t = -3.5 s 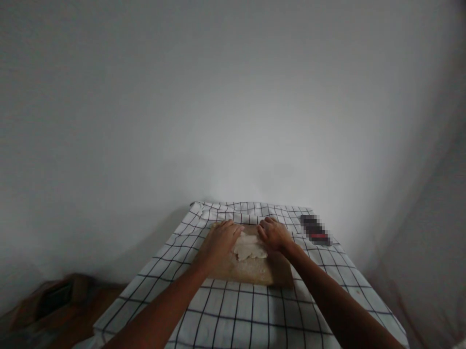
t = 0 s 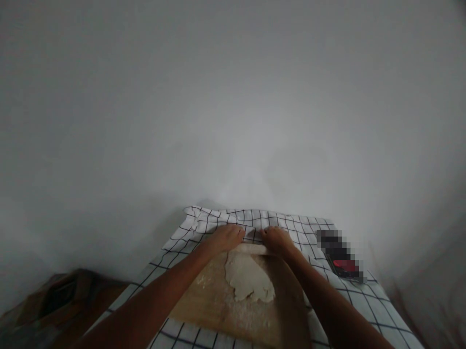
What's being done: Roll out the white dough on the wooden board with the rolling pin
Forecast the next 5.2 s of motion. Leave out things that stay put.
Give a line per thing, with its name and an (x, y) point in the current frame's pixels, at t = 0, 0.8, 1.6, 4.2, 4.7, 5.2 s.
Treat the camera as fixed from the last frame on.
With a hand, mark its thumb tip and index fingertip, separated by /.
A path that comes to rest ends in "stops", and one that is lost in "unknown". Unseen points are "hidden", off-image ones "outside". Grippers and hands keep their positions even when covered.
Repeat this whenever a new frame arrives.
pale wooden rolling pin: (252, 249) (245, 302) (253, 263) (240, 293) (260, 279) (266, 276)
left hand: (239, 235)/(240, 240) (226, 303)/(239, 282) (240, 249)/(245, 241) (230, 297)/(238, 270) (246, 263)/(250, 256) (255, 259)/(260, 250)
right hand: (262, 232)/(265, 237) (264, 308)/(263, 281) (261, 239)/(263, 245) (256, 296)/(259, 282) (284, 257)/(287, 271) (284, 259)/(286, 270)

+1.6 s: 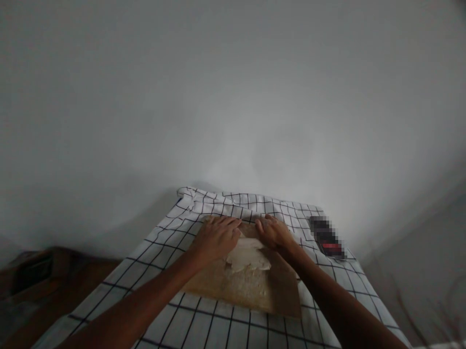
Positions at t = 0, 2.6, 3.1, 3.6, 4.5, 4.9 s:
pale wooden rolling pin: (249, 243) (239, 270) (256, 257) (262, 255) (260, 244) (261, 251)
left hand: (237, 230)/(242, 223) (229, 274)/(237, 250) (244, 243)/(246, 237) (253, 240)/(257, 232) (252, 223)/(253, 223) (254, 235)/(257, 220)
right hand: (258, 222)/(259, 227) (256, 273)/(256, 261) (280, 239)/(281, 250) (280, 241)/(280, 250) (273, 226)/(271, 230) (281, 241)/(275, 237)

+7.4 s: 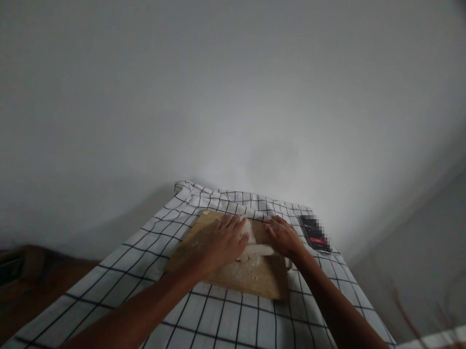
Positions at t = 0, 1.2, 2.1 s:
pale wooden rolling pin: (255, 250) (254, 250) (249, 236)
left hand: (246, 234)/(247, 220) (247, 232)/(248, 219) (241, 215)/(241, 210)
right hand: (269, 227)/(266, 224) (268, 228)/(263, 222) (256, 217)/(252, 216)

